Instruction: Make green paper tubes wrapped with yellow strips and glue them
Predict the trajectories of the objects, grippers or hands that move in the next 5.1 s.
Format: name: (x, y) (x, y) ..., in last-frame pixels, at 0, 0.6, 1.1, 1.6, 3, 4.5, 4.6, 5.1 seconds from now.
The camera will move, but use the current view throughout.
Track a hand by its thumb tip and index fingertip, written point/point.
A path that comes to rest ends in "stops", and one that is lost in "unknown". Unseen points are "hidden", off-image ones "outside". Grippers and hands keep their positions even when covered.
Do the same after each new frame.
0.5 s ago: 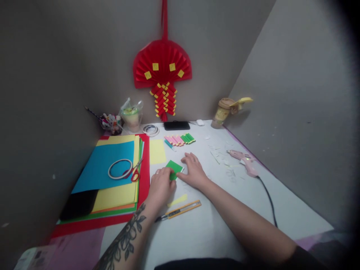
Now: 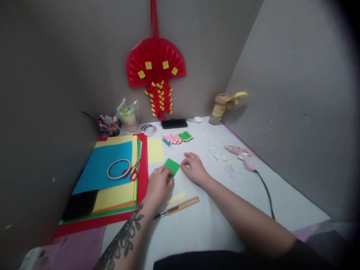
thin white tape roll: (119, 170) (119, 170) (119, 170) (119, 170) (161, 170) (175, 170) (175, 169) (172, 169)
left hand: (170, 179)/(173, 176) (169, 174)/(162, 160) (166, 168)/(163, 164) (177, 179)/(176, 179) (170, 176)/(173, 175) (173, 183)/(180, 179) (172, 183)/(179, 179) (171, 182)/(177, 177)
right hand: (183, 166)/(182, 166) (181, 170)/(179, 162) (179, 166)/(178, 164) (183, 161)/(184, 164) (180, 170)/(173, 161) (185, 169)/(181, 166) stops

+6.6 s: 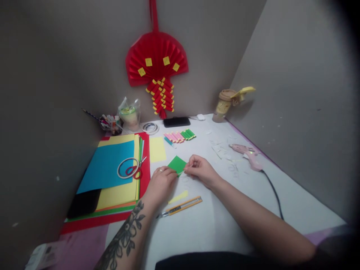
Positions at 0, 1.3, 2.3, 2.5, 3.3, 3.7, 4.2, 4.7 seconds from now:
right hand: (185, 169)/(192, 166) (181, 168)/(188, 163) (183, 171)/(186, 166) (183, 171)/(186, 166) (184, 170)/(185, 167) (183, 170)/(184, 167) (188, 164)/(188, 165) (188, 163)/(188, 166)

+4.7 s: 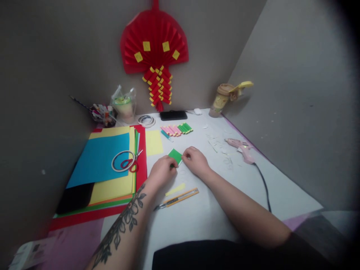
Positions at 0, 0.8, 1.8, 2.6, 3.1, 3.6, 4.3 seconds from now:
left hand: (172, 169)/(177, 168) (174, 168)/(180, 167) (169, 175)/(177, 175) (165, 161)/(165, 163) (179, 162)/(176, 163) (178, 162)/(174, 167) (168, 155)/(166, 159)
right hand: (185, 156)/(185, 159) (183, 158)/(184, 159) (190, 153)/(186, 152) (182, 157)/(180, 151) (181, 155)/(183, 157) (187, 149)/(187, 152) (185, 153)/(190, 158)

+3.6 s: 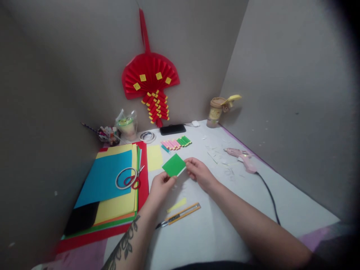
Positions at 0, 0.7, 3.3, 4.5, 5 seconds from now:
red-handled scissors: (135, 178) (135, 178) (135, 178) hidden (150, 154)
left hand: (177, 177)/(175, 181) (168, 171)/(167, 174) unknown
right hand: (185, 163)/(186, 166) (183, 167)/(190, 172) (157, 206)/(159, 207) unknown

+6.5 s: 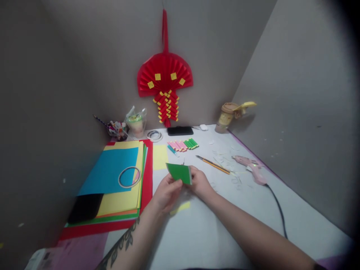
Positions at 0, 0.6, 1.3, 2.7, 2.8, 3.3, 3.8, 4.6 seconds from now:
green paper square: (179, 173) (167, 163) (170, 164) (163, 162) (163, 162) (156, 159) (177, 174) (175, 182)
red-handled scissors: (184, 163) (192, 165) (193, 166) (181, 181) (180, 179) (183, 173) (196, 168) (191, 173)
left hand: (183, 180)/(185, 172) (166, 170)/(154, 158) (173, 172)/(163, 161) (167, 168)/(158, 162) (167, 168)/(158, 162) (163, 166)/(155, 161) (173, 180)/(172, 164) (170, 170)/(160, 154)
right hand: (179, 179)/(180, 178) (190, 169)/(189, 175) (188, 174)/(185, 171) (178, 187)/(182, 190) (178, 187)/(182, 190) (180, 179)/(184, 181) (196, 174)/(191, 175) (192, 181)/(182, 176)

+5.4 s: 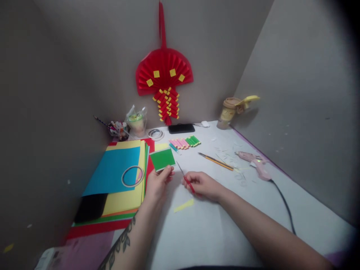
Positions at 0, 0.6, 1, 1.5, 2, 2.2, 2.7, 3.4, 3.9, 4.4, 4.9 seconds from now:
green paper square: (163, 159) (159, 159) (161, 160) (161, 160) (162, 161) (162, 161) (162, 161) (161, 161) (159, 161) (179, 172) (179, 172)
red-handled scissors: (185, 178) (182, 180) (182, 180) (182, 180) (183, 180) (183, 180) (183, 180) (183, 180) (186, 174) (195, 164) (184, 168)
left hand: (172, 166)/(171, 167) (170, 165)/(170, 169) (171, 166)/(172, 170) (171, 166)/(171, 169) (172, 167)/(173, 170) (171, 167)/(173, 170) (171, 167)/(172, 170) (171, 167)/(173, 171) (169, 166)/(170, 169) (185, 175)/(191, 184) (175, 170)/(172, 166)
right hand: (185, 186)/(187, 187) (181, 189)/(184, 190) (181, 189)/(183, 189) (181, 189)/(183, 190) (181, 190)/(182, 189) (182, 189)/(183, 190) (180, 186)/(185, 189) (180, 188)/(184, 191) (183, 181)/(184, 184) (192, 169)/(193, 169) (189, 175)/(189, 167)

